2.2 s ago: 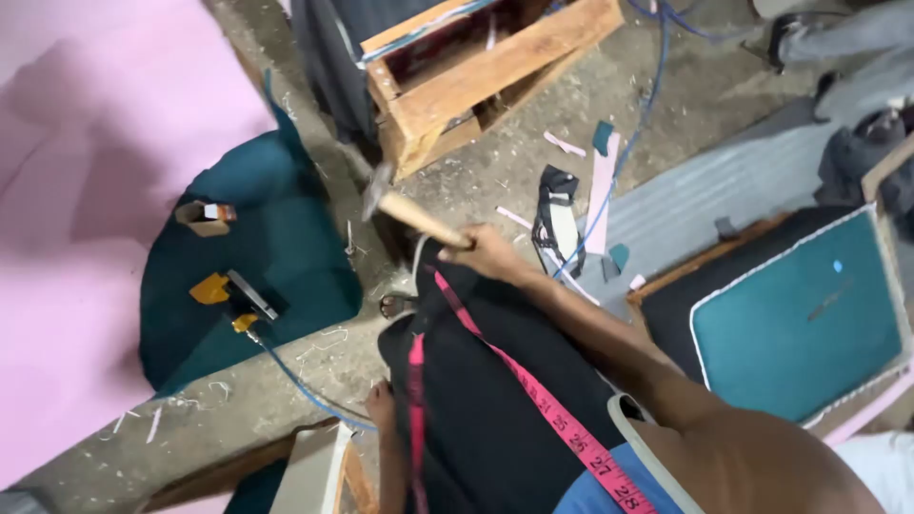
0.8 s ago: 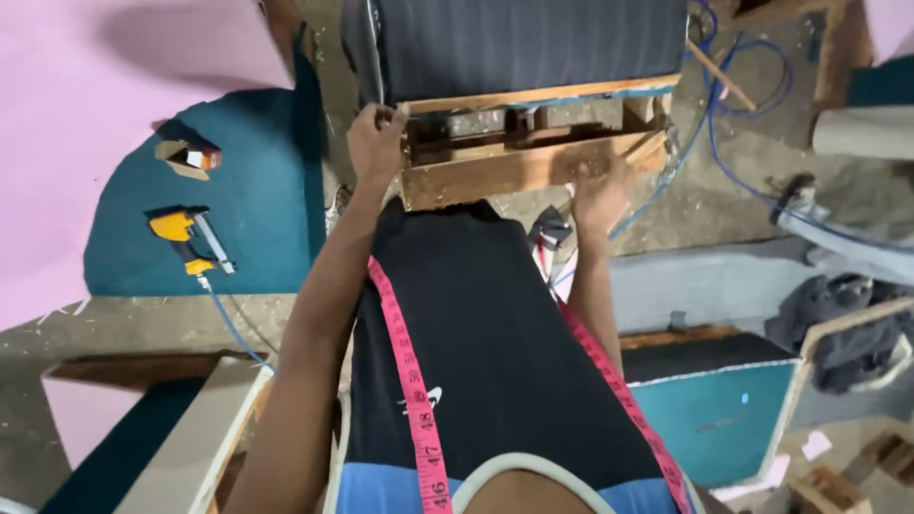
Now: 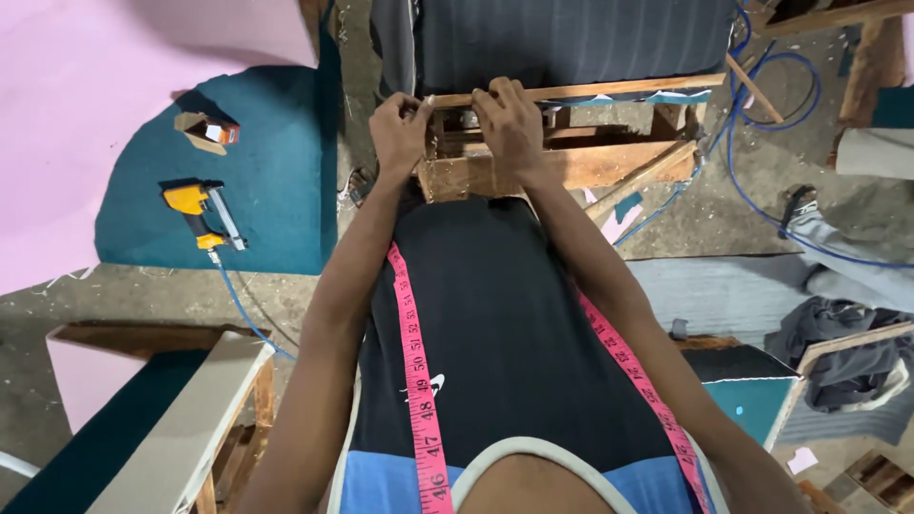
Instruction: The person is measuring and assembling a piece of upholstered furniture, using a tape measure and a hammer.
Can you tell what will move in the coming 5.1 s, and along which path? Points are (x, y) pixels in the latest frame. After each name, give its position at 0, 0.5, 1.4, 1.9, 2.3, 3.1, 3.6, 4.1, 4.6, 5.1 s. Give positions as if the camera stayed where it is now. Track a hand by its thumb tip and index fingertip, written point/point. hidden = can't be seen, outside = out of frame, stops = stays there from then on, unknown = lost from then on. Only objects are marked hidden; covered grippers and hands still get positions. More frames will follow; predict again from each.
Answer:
pink tape measure: (628, 364) (628, 364) (628, 364) (628, 364) (586, 414) (483, 324) (482, 340) (464, 329) stops
left hand: (431, 99)/(420, 107) (430, 96)/(418, 102) (436, 110)/(444, 91) (438, 107)/(446, 93) (438, 106)/(443, 93) (436, 109)/(436, 94) stops
right hand: (473, 105)/(475, 90) (473, 100)/(478, 89) (478, 104)/(481, 88) (520, 190)/(536, 180) (518, 269)/(508, 288) (482, 136)/(487, 119) (464, 138)/(464, 141) (452, 149)/(449, 116) (440, 158)/(445, 127) (439, 159)/(442, 135)

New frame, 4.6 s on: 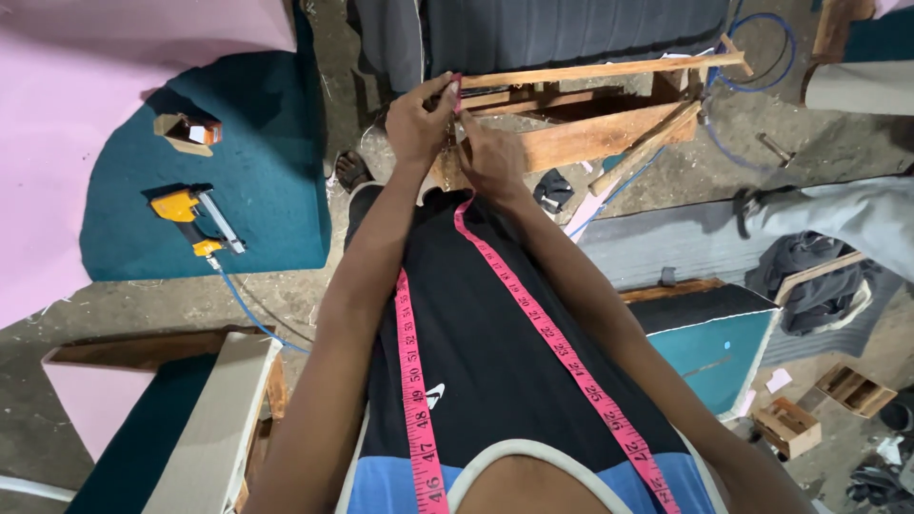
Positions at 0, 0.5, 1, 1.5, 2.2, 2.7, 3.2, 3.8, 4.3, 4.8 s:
left hand: (457, 85)/(448, 73) (453, 85)/(445, 74) (455, 81)/(450, 75) (452, 84)/(452, 73) (452, 81)/(449, 72) (449, 80)/(450, 70) (458, 71)/(449, 70) (453, 84)/(436, 88) (445, 92)/(422, 100) (447, 91)/(425, 100)
right hand: (459, 142)/(462, 108) (458, 142)/(459, 116) (466, 84)/(469, 95) (464, 82)/(467, 91) (459, 83)/(454, 101) (459, 82)/(457, 102) (462, 97)/(456, 103) (470, 197)/(467, 197) (467, 204)/(463, 206) (465, 203)/(461, 205)

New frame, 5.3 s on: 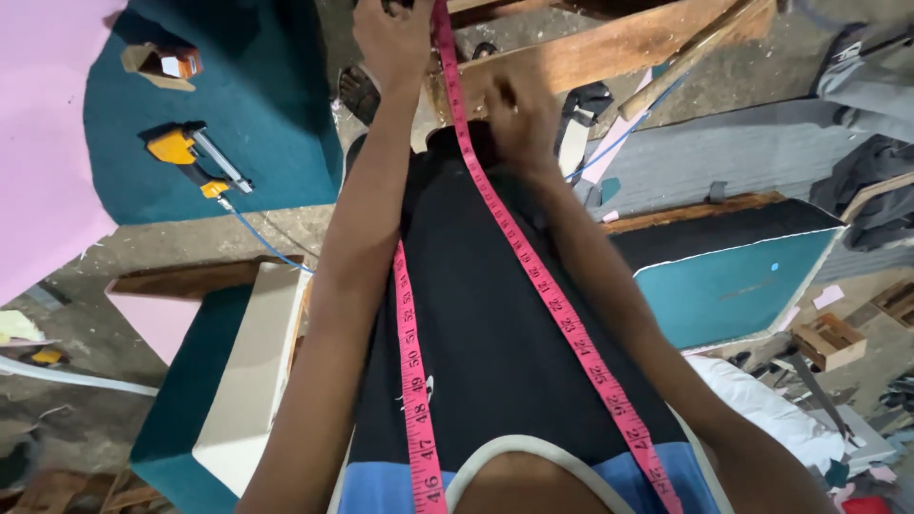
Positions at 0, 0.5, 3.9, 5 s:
pink tape measure: (546, 288) (554, 278) (547, 280) (563, 270)
left hand: outside outside outside (384, 16)/outside
right hand: (486, 84)/(492, 76) outside (451, 0)/outside outside

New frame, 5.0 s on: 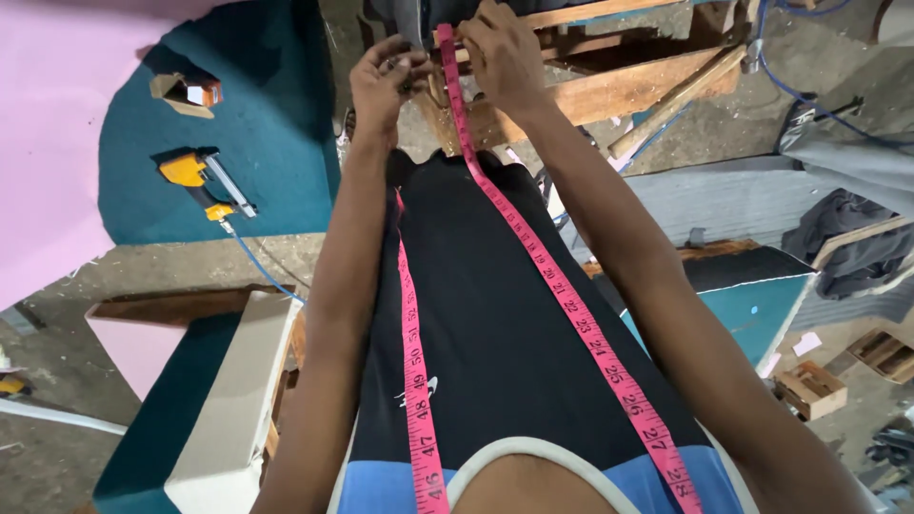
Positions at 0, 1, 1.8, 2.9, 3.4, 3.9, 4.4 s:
pink tape measure: (561, 290) (530, 280) (575, 282) (524, 295) (519, 275) (530, 265) (576, 289)
thin wooden strip: (586, 11) outside (615, 6) (644, 11) (647, 9) (645, 7) (637, 7)
left hand: (405, 62)/(404, 42) (437, 40)/(447, 45) (428, 52)/(429, 37) (468, 74)/(475, 35) (483, 58)/(490, 30) (480, 61)/(484, 29) (478, 34)/(468, 29)
right hand: (465, 35)/(463, 32) (473, 38)/(477, 31) (466, 35)/(466, 27) (482, 71)/(477, 38) outside outside outside

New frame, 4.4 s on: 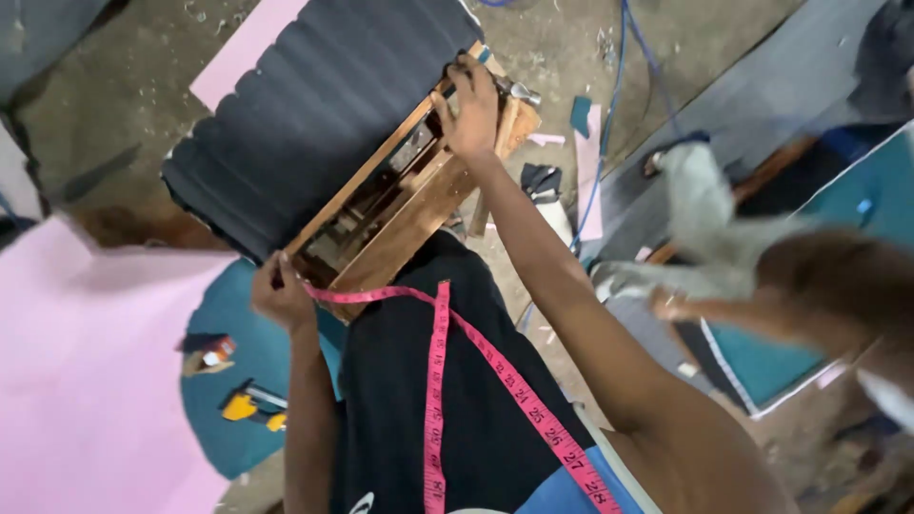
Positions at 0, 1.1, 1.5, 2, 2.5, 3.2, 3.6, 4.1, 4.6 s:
pink tape measure: (507, 376) (499, 307) (514, 317) (517, 328) (510, 337) (512, 330) (505, 346) (516, 343) (526, 326)
thin wooden strip: (380, 156) (360, 167) (365, 165) (368, 166) (350, 178) (349, 179) (350, 177) (358, 169) (349, 175)
left hand: (284, 254)/(277, 255) (263, 267)/(262, 268) (266, 265)/(266, 267) (267, 262)/(266, 266) (266, 269)/(265, 269) (283, 286)/(264, 276) (264, 270)/(275, 265) (267, 276)/(264, 264) (281, 271)/(295, 269)
right hand: (434, 96)/(449, 68) (424, 94)/(455, 53) (427, 91)/(454, 49) (344, 198)/(327, 185) (301, 247)/(274, 250) stops

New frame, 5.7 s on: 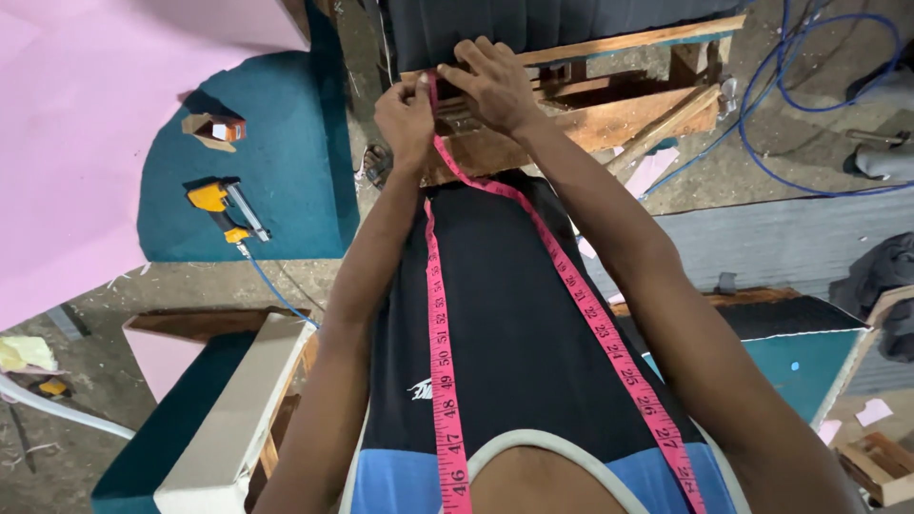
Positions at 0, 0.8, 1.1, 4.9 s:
pink tape measure: (586, 303) (584, 297) (587, 298) (548, 334)
left hand: (424, 74)/(421, 86) (420, 75)/(419, 91) (420, 75)/(419, 90) (449, 196)/(450, 197)

